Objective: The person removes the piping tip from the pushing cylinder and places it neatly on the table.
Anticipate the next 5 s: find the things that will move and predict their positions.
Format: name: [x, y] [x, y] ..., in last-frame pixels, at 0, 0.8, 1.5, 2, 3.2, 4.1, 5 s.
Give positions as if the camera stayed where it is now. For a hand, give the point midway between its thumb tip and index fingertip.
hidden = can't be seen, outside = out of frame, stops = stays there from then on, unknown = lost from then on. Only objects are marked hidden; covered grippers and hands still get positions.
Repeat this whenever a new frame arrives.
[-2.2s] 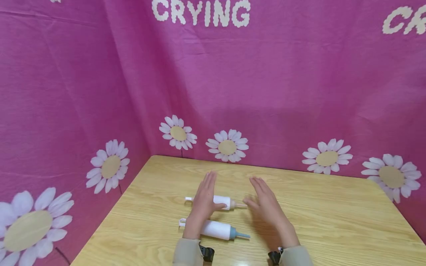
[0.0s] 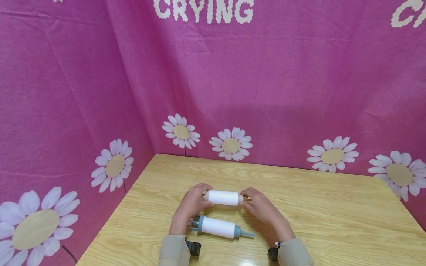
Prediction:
white piping cylinder with pink end: [222, 197] [240, 199] [257, 200] [264, 202] [262, 202] stops
pink screw ring: [241, 199] [259, 201] [279, 203] [286, 206] [283, 205] stops
pink piping tip: [247, 199] [266, 202] [286, 204] [294, 207] hidden [289, 208] [288, 208]
left hand: [216, 193] [232, 195] [248, 196] [255, 197] [253, 197] stops
right hand: [241, 197] [259, 199] [278, 201] [285, 203] [283, 202] stops

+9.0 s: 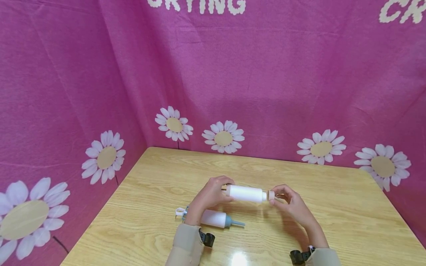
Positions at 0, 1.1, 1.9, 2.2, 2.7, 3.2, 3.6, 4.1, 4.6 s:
white piping cylinder with pink end: [245, 194] [239, 201] stops
pink screw ring: [272, 195] [270, 197] [270, 197] [269, 197] [265, 197] [257, 198] [253, 200] stops
pink piping tip: [278, 197] [277, 198] [276, 197] [276, 197] [272, 197] [264, 200] [259, 201] stops
left hand: [237, 190] [231, 197] [229, 197] [230, 192] [237, 189] [248, 195] [253, 198] stops
right hand: [271, 193] [270, 194] [269, 195] [269, 194] [265, 195] [258, 197] [253, 199] [257, 196] [260, 201]

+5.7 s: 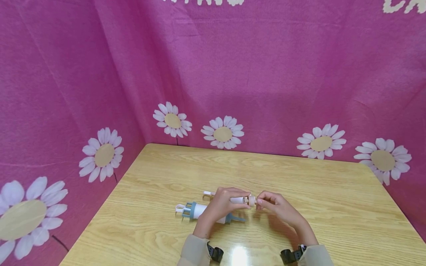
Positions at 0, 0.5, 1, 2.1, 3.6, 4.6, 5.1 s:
pink screw ring: [252, 200] [250, 199] [255, 197] [279, 199] [305, 203] [308, 208] [309, 210]
pink piping tip: [246, 199] [245, 199] [244, 196] [253, 195] [272, 198] stops
left hand: [251, 197] [251, 197] [247, 194] [255, 193] [273, 195] stops
right hand: [258, 199] [251, 196] [255, 195] [277, 196] [302, 199] [303, 207] [304, 209]

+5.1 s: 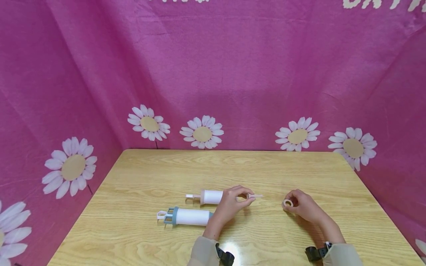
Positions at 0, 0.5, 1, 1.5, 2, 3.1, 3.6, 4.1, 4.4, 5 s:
pink piping tip: [254, 196] [259, 199] [261, 202] [262, 202] [262, 203] stops
left hand: [255, 194] [261, 197] [264, 200] [262, 202] [261, 202] [239, 192] [212, 195] [188, 205] [182, 210] [182, 207]
right hand: [284, 202] [284, 202] [284, 202] [284, 202] [284, 202] [263, 189] [238, 195] [217, 207] [213, 215] [216, 209]

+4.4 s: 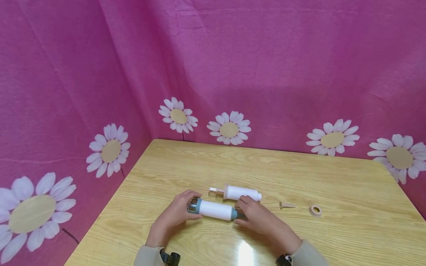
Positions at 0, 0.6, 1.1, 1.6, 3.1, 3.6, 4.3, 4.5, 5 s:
white piping cylinder with blue ends: [216, 210] [217, 206] [225, 202] [246, 202] [257, 206] stops
left hand: [206, 203] [206, 200] [213, 197] [231, 196] [241, 199] stops
right hand: [237, 212] [240, 206] [248, 203] [268, 204] [277, 206] [275, 205] [278, 201] [278, 204] [275, 204]

